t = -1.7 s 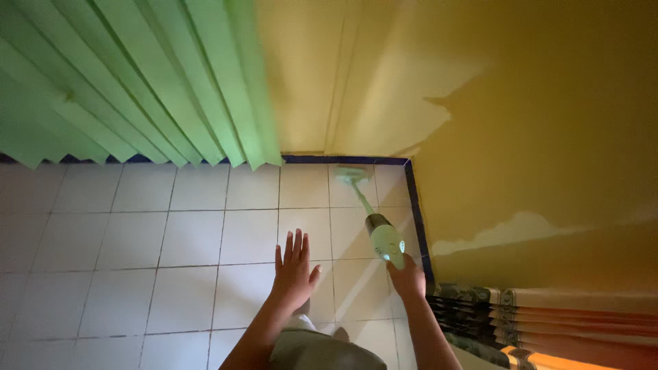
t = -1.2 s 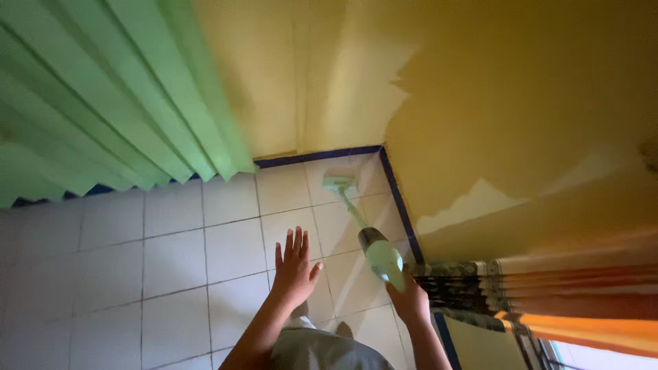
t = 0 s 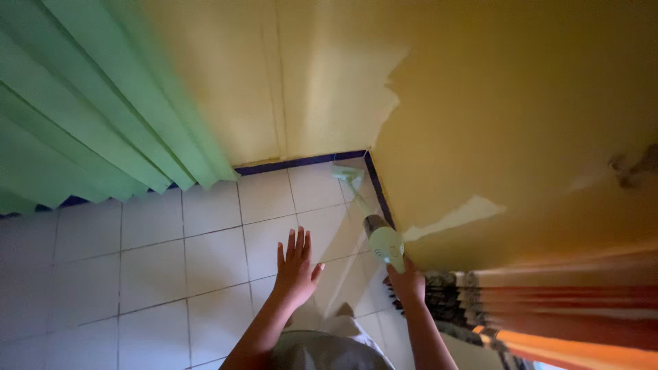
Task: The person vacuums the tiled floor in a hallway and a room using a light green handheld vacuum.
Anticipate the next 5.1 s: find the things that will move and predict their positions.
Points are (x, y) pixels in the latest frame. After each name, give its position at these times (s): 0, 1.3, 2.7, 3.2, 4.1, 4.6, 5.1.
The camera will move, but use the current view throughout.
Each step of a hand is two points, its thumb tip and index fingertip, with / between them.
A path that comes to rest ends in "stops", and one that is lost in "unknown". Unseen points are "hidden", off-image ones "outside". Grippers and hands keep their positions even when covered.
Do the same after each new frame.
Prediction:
light green handheld vacuum: (381, 236) (386, 284) outside outside outside outside outside
left hand: (322, 264)/(306, 232) (337, 302)/(327, 264) outside outside outside outside outside
right hand: (389, 267)/(401, 259) (385, 319)/(401, 312) outside outside outside outside outside

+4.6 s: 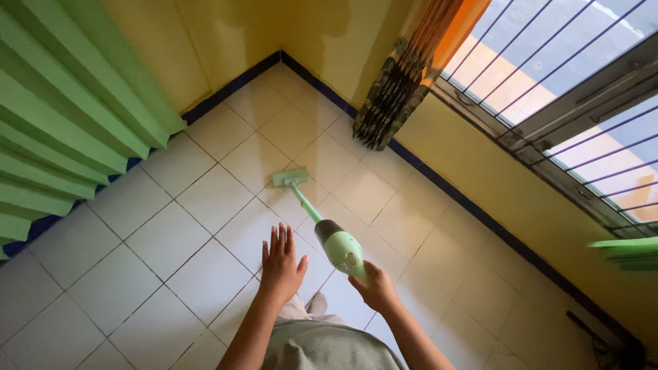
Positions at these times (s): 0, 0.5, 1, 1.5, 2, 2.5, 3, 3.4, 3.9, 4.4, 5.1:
light green handheld vacuum: (337, 243) (323, 204) (296, 161) (290, 136) (298, 91) (306, 84) (332, 120) (364, 156) (382, 157) (427, 167) (411, 165)
left hand: (306, 257)/(287, 226) (280, 222)/(259, 195) (237, 178)/(214, 152) (238, 150)/(215, 127) (265, 101)/(240, 82) (283, 100)/(256, 86) (309, 149)/(282, 133) (342, 183)/(315, 166) (379, 184)/(352, 170) (423, 192)/(396, 180) (417, 187)/(391, 175)
right hand: (351, 279)/(360, 266) (337, 233)/(350, 218) (309, 184)/(320, 177) (300, 155)/(312, 150) (311, 107)/(319, 105) (319, 99)/(327, 97) (348, 136)/(352, 136) (382, 174)/(386, 165) (401, 174)/(401, 164) (453, 183)/(449, 172) (434, 182)/(431, 171)

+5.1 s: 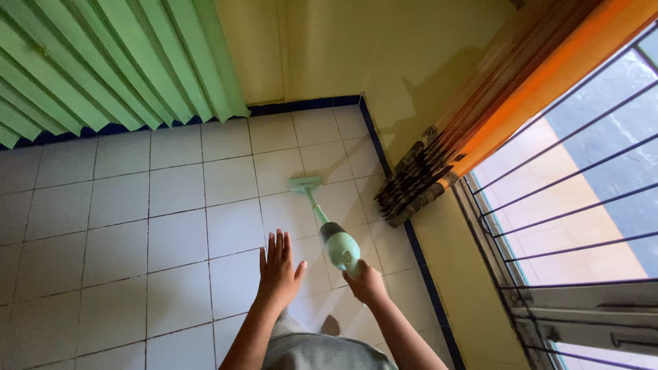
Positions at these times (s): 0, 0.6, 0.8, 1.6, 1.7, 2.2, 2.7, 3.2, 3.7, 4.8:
light green handheld vacuum: (337, 243) (349, 269) (350, 282) outside outside outside outside (388, 350) (357, 288) (360, 236)
left hand: (303, 261)/(284, 233) (312, 300)/(291, 270) (308, 311)/(287, 281) outside outside outside outside outside (333, 326)/(308, 299) (328, 272)/(297, 259)
right hand: (343, 273)/(358, 263) (358, 303)/(372, 288) (359, 315)/(374, 298) outside outside outside outside outside/(415, 362) (373, 321)/(383, 300) (386, 258)/(385, 242)

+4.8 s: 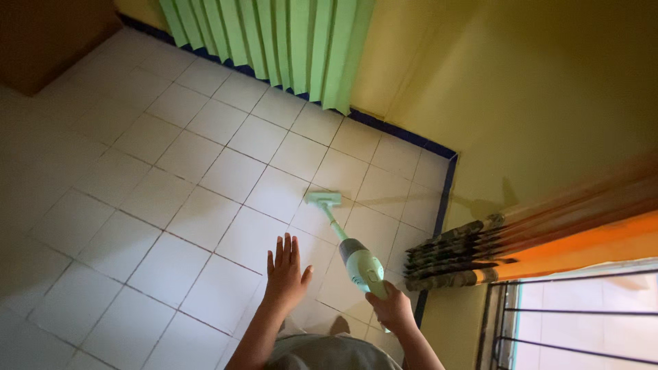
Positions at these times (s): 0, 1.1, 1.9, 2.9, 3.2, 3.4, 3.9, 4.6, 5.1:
light green handheld vacuum: (359, 260) (364, 258) (320, 190) (274, 161) (268, 142) (274, 131) (277, 107) (242, 86) (208, 77)
left hand: (309, 267)/(292, 238) (328, 280)/(304, 256) (287, 215)/(265, 195) (238, 190)/(212, 176) (239, 172)/(212, 161) (245, 155)/(217, 145) (259, 125)/(231, 119) (220, 99)/(192, 94) (173, 86)/(144, 82)
right hand: (369, 295)/(379, 282) (384, 290)/(387, 276) (335, 215)/(340, 206) (290, 179)/(295, 174) (283, 158)/(289, 153) (294, 145)/(297, 140) (299, 117)/(300, 111) (262, 97)/(261, 89) (228, 87)/(230, 83)

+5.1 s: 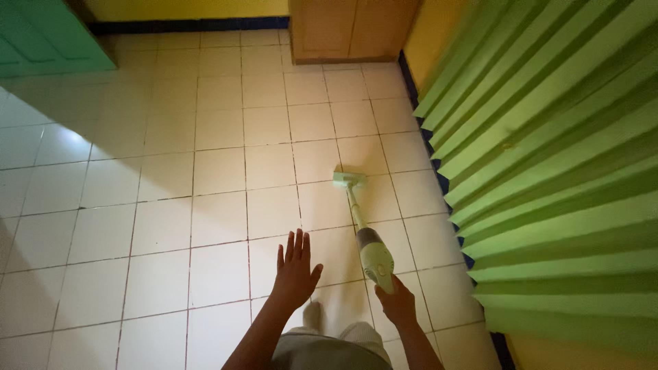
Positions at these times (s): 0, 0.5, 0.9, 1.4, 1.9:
light green handheld vacuum: (373, 251) (376, 205) (396, 175) (403, 152) (389, 128)
left hand: (320, 265)/(304, 235) (330, 219)/(312, 194) (365, 180)/(345, 159) (375, 164)/(354, 144) (367, 125)/(348, 105)
right hand: (377, 287)/(387, 274) (380, 234)/(386, 226) (404, 199)/(411, 190) (412, 174)/(417, 165) (399, 151)/(404, 144)

